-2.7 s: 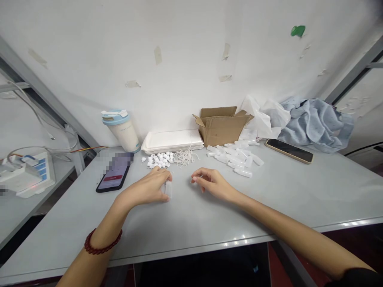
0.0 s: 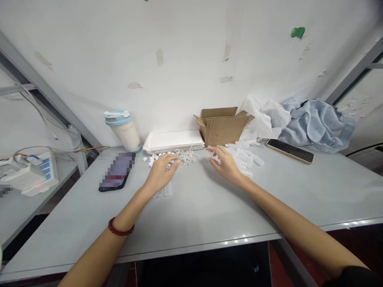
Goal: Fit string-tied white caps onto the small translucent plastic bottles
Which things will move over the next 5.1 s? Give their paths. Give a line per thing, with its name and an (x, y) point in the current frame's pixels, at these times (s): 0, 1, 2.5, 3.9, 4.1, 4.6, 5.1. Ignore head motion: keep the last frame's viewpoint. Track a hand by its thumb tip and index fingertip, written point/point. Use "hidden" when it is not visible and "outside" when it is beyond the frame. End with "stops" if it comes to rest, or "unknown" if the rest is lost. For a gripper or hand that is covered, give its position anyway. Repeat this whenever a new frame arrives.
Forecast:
small translucent plastic bottle: (215, 158) (200, 162) (199, 171) (196, 174) (197, 174) (190, 177) (177, 184)
white cap with string: (173, 162) (185, 165) (191, 172) (195, 170) (193, 170) (188, 169) hidden
left hand: (179, 161)/(181, 161) (184, 163)/(186, 168) (195, 172)/(192, 177) (197, 181)/(198, 173) (200, 187)/(198, 173) (193, 181)/(194, 171) (179, 191)/(182, 178)
right hand: (210, 158)/(205, 151) (205, 162)/(204, 158) (200, 172)/(200, 169) (195, 175)/(193, 174) (194, 176)/(194, 174) (193, 178)/(188, 172) (191, 187)/(184, 183)

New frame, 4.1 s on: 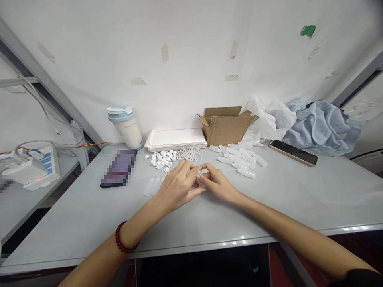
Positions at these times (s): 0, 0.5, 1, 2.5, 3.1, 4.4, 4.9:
small translucent plastic bottle: (200, 173) (192, 176) (179, 182) (174, 189) (174, 189) hidden hidden
small translucent plastic bottle: hidden hidden hidden hidden (220, 160) (211, 166) (209, 168)
left hand: (202, 186)/(201, 172) (195, 180)/(197, 170) (181, 190)/(184, 176) (186, 167)/(187, 162) (188, 165)/(188, 157) (195, 180)/(199, 177) (196, 178)/(196, 176)
right hand: (197, 175)/(196, 174) (196, 177)/(190, 171) (193, 186)/(186, 181) (225, 158)/(220, 154) (232, 164)/(223, 162) (216, 168)/(211, 164) (211, 171)/(205, 167)

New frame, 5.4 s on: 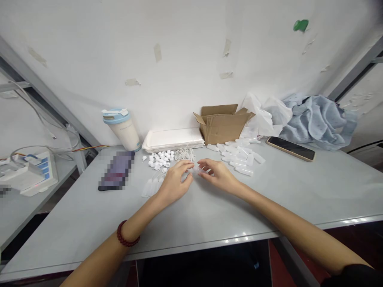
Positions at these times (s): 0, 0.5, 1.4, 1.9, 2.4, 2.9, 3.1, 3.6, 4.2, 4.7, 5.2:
small translucent plastic bottle: (202, 168) (200, 170) (200, 170) (199, 171) (196, 173) (180, 182) (179, 184) stops
white cap with string: (193, 165) (197, 166) (197, 164) (196, 163) (194, 165) (179, 174) stops
left hand: (189, 173)/(197, 167) (192, 176)/(201, 168) (193, 174)/(201, 168) (191, 172)/(199, 168) (195, 178)/(200, 166) (184, 189)/(185, 176) (182, 189)/(184, 177) (182, 193)/(186, 181) (167, 164)/(177, 163) (168, 164)/(177, 163) (174, 157)/(178, 157)
right hand: (200, 173)/(196, 164) (200, 172)/(194, 165) (198, 167)/(196, 165) (197, 167)/(194, 165) (196, 171)/(190, 167) (195, 180)/(190, 179) (196, 179)/(191, 179) (196, 179)/(192, 180) (226, 162)/(216, 161) (234, 160)/(225, 159) (227, 159)/(217, 154)

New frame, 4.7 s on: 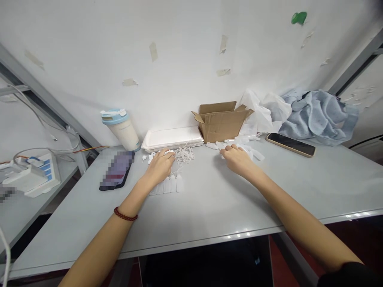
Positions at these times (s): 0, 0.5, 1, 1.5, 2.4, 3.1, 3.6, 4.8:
small translucent plastic bottle: (223, 155) (219, 154) (211, 158) (200, 165) (198, 169) (197, 165) (197, 167) (194, 177)
white cap with string: hidden (170, 156) (170, 153) (179, 155) (194, 163) (193, 161) (192, 165) (192, 170)
left hand: (168, 163)/(176, 162) (173, 156)/(177, 156) (173, 153)/(172, 151) (180, 156)/(179, 155) (191, 166)/(197, 167) (192, 165)/(194, 167) (196, 166)/(196, 168) (196, 184)/(198, 172)
right hand: (233, 157)/(225, 156) (226, 157)/(217, 152) (215, 161)/(206, 155) (202, 167)/(196, 161) (198, 171)/(193, 164) (198, 169)/(197, 163) (196, 174)/(195, 163) (196, 178)/(192, 174)

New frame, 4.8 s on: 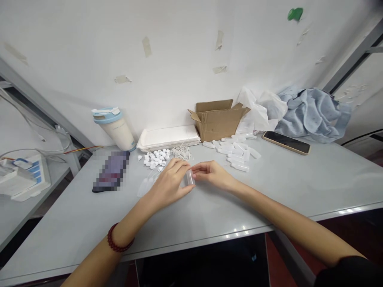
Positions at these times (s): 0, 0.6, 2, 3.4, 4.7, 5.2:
small translucent plastic bottle: (190, 177) (183, 181) stops
small translucent plastic bottle: hidden hidden (208, 148) (201, 162) (193, 166) (193, 168)
white cap with string: (189, 169) (181, 174) stops
left hand: (192, 183)/(194, 172) (186, 188)/(185, 178) (168, 161)/(177, 155) (184, 160)/(184, 160) (190, 166)/(191, 167) (192, 168)/(191, 167)
right hand: (192, 177)/(188, 173) (191, 189)/(186, 183) (209, 153)/(206, 148) (196, 164)/(193, 160) (193, 173)/(188, 163) (192, 174)/(189, 163)

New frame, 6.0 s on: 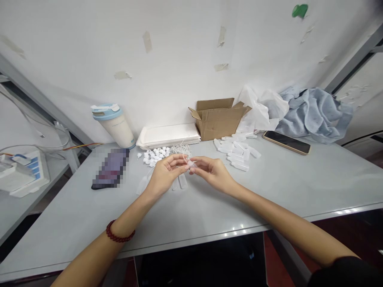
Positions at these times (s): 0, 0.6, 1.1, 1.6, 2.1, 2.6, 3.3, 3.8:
small translucent plastic bottle: (192, 165) (193, 168) (190, 176) (187, 179) stops
white cap with string: (189, 162) (193, 161) (188, 168) stops
left hand: (191, 166)/(187, 159) (197, 177)/(197, 164) (192, 181)/(194, 172) (190, 184)/(191, 175) (187, 185)/(190, 175) (177, 165)/(179, 164) (167, 164)/(178, 158) (164, 155)/(171, 148)
right hand: (191, 170)/(188, 162) (192, 165)/(191, 163) (192, 169)/(189, 176) (193, 175)/(188, 174) (193, 178)/(188, 175) (197, 173)/(192, 172) (233, 164)/(230, 160) unknown

